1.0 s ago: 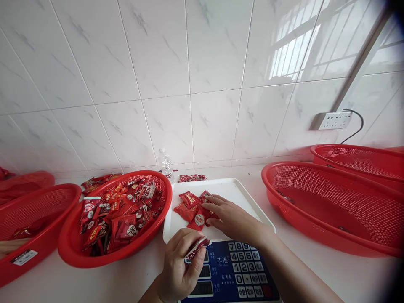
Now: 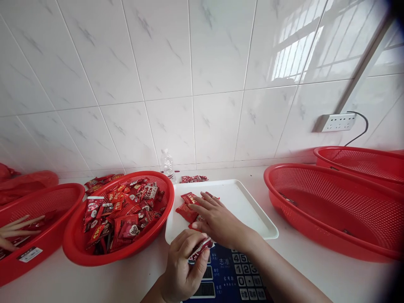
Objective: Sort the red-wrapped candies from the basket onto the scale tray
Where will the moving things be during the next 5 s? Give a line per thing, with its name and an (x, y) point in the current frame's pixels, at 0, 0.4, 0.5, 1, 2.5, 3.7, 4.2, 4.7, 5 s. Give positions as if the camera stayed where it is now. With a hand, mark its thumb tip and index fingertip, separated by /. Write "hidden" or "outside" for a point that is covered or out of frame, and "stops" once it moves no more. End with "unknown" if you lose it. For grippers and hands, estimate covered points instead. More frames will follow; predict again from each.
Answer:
red candy packet with white print: (201, 249) (200, 252) (201, 253) (200, 252) (202, 251) (202, 252) (195, 228) (258, 176) (259, 175)
handful of red-wrapped candies: (192, 209) (191, 207) (191, 208) (191, 206) (200, 211) (201, 210) (206, 206) (206, 211) (210, 210)
left hand: (204, 249)/(209, 237) (204, 253)/(209, 240) (204, 253)/(210, 240) (206, 250)/(211, 239) (206, 250)/(212, 242) (207, 251)/(213, 242) (189, 233)/(192, 212) (234, 225)/(223, 197) (232, 219)/(225, 206)
right hand: (193, 224)/(187, 207) (190, 224)/(186, 207) (190, 223)/(185, 208) (192, 218)/(190, 202) (218, 216)/(212, 204) (219, 218)/(213, 210) (197, 242)/(184, 219) (249, 183)/(246, 184) (250, 182)/(248, 183)

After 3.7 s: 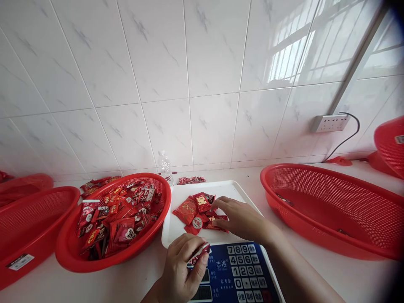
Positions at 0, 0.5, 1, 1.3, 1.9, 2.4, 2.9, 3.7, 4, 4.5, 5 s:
red candy packet with white print: (198, 255) (197, 236) hidden (285, 204) (301, 185) (295, 177) hidden hidden (228, 218) (227, 225) (238, 237)
handful of red-wrapped candies: (198, 212) (202, 208) (203, 213) (207, 212) (94, 176) hidden hidden hidden (9, 256) stops
small dark red candy: (221, 219) (221, 219) (221, 219) (221, 219) (221, 219) (221, 219) (218, 196) hidden hidden hidden hidden
left hand: (203, 253)/(209, 244) (184, 235)/(188, 214) (231, 226)/(220, 198) (228, 220)/(222, 208) (108, 174)/(105, 174) unknown
right hand: (215, 219)/(210, 211) (192, 245)/(179, 222) (244, 184)/(241, 186) (244, 183)/(244, 184) (251, 178)/(249, 179) (249, 178)/(245, 181) (253, 178)/(250, 180) (244, 183)/(239, 183) (221, 202)/(214, 195) (220, 207)/(212, 196) (223, 206)/(214, 194)

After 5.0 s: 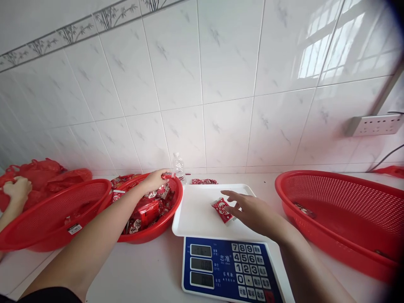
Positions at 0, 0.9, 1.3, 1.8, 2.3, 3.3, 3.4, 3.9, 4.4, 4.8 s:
dark red packet with heart label: (167, 176) (199, 222) (207, 225) stops
plain red candy packet: hidden hidden hidden hidden (160, 207) (169, 185) (181, 189) (201, 212) (189, 211) (189, 211)
left hand: (169, 181)/(173, 175) (214, 217)/(208, 194) (171, 198)/(172, 193) (167, 213)/(166, 209) (156, 204)/(153, 199) (168, 173)/(169, 174) (179, 175)/(180, 174) (199, 194)/(203, 194) (210, 196)/(217, 196) (196, 217)/(202, 211)
right hand: (228, 203)/(221, 193) (225, 215)/(217, 205) (226, 211)/(219, 200) (226, 211)/(219, 199) (224, 211)/(220, 200) (225, 211)/(220, 200) (225, 211)/(219, 199) (226, 214)/(219, 205) (205, 228)/(204, 233) (207, 217)/(206, 227)

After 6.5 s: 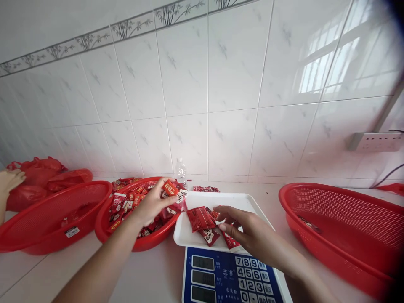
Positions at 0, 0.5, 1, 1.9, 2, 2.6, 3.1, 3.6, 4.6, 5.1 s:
red candy packet with white print: (230, 238) (230, 238) (230, 238) (230, 238) (230, 238) (230, 238) (230, 238) (223, 228) (213, 215) (300, 194)
red candy with white lettering: (219, 212) (219, 212) (219, 212) (219, 212) (219, 212) (219, 212) (219, 212) (213, 211) (204, 209) (294, 192)
plain red candy packet: (201, 219) (201, 219) (201, 219) (201, 219) (201, 219) (201, 219) (201, 219) (199, 214) (197, 208) (289, 193)
orange-red candy with gold lettering: (170, 188) (207, 197) (196, 194) hidden hidden hidden hidden hidden hidden hidden
dark red packet with white label: (181, 198) (227, 203) (247, 187) (234, 191) (235, 193) (216, 202) (183, 189) (206, 202) (162, 189) (160, 190)
maroon packet with gold lettering: hidden (222, 200) (229, 201) (220, 212) (212, 207) (209, 205) (180, 186) (202, 202) (162, 182) (163, 181)
small maroon candy with white label: hidden hidden (204, 202) hidden hidden hidden hidden hidden (176, 184) (175, 184)
left hand: (179, 196)/(176, 182) (211, 196)/(207, 188) (202, 193)/(199, 191) (221, 205)/(220, 204) (213, 200)/(213, 198) (216, 202)/(221, 198) (185, 186)/(187, 187) (201, 201)/(205, 196) (160, 181)/(170, 181) (160, 180)/(170, 179)
right hand: (219, 223)/(211, 212) (218, 208)/(210, 201) (238, 193)/(232, 195) (234, 195)/(229, 205) (233, 196)/(229, 203) (218, 208)/(211, 190) (232, 198)/(231, 177) (214, 210)/(214, 186) (212, 213)/(202, 207) (302, 195)/(302, 195)

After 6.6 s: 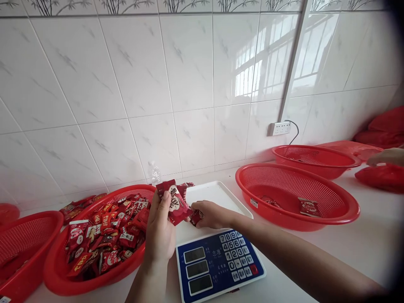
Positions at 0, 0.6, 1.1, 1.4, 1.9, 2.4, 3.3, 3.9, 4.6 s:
dark red packet with heart label: (196, 217) (254, 183) hidden hidden hidden hidden hidden hidden hidden
slim dark red candy: (193, 212) (258, 186) hidden hidden hidden hidden hidden hidden hidden
orange-red candy with gold lettering: hidden hidden hidden hidden (188, 213) (196, 227) (194, 226) (193, 225) (198, 211)
dark red packet with white label: (174, 202) (194, 210) (197, 219) (194, 220) (199, 225) (203, 225) (200, 220) stops
maroon packet with gold lettering: (167, 190) hidden hidden hidden hidden hidden (230, 229) (224, 226) (222, 227)
left hand: (170, 190)/(175, 189) (198, 212)/(193, 193) (207, 229)/(199, 207) (190, 215)/(191, 200) (187, 208)/(188, 194) (202, 219)/(197, 206) (228, 227)/(232, 233) (190, 232)/(192, 229) (205, 215)/(203, 202)
right hand: (198, 227)/(192, 218) (256, 188)/(254, 186) (229, 207)/(225, 199) (211, 228)/(206, 221) (215, 233)/(209, 227) (217, 234)/(210, 226) (225, 235)/(220, 213) (229, 225)/(224, 220) (229, 227)/(225, 221)

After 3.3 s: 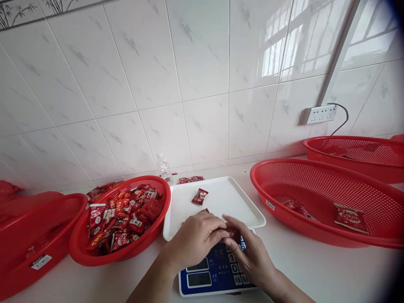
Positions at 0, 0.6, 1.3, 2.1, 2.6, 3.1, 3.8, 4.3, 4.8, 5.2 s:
orange-red candy with gold lettering: (191, 224) (189, 224) (196, 210) (189, 209) stops
dark red packet with white label: (204, 213) (204, 213) (204, 213) (204, 213) (204, 213) (204, 213) (204, 213) (202, 218) (207, 222) (207, 222)
maroon packet with gold lettering: (231, 232) (225, 228) (223, 228) (223, 230) stops
orange-red candy with gold lettering: hidden hidden hidden hidden hidden hidden (148, 187) (165, 202) (185, 221) (185, 221)
left hand: (228, 231)/(233, 237) (190, 228)/(192, 226) (207, 213)/(207, 199) (151, 212)/(150, 206) (150, 216)/(153, 207) (150, 222)/(153, 215) (155, 191)/(157, 188) (202, 213)/(198, 194) (159, 197)/(160, 195) (161, 206)/(157, 204)
right hand: (226, 237)/(222, 213) (231, 228)/(227, 222) (231, 230)/(227, 222) (229, 232)/(227, 223) (230, 232)/(227, 225) stops

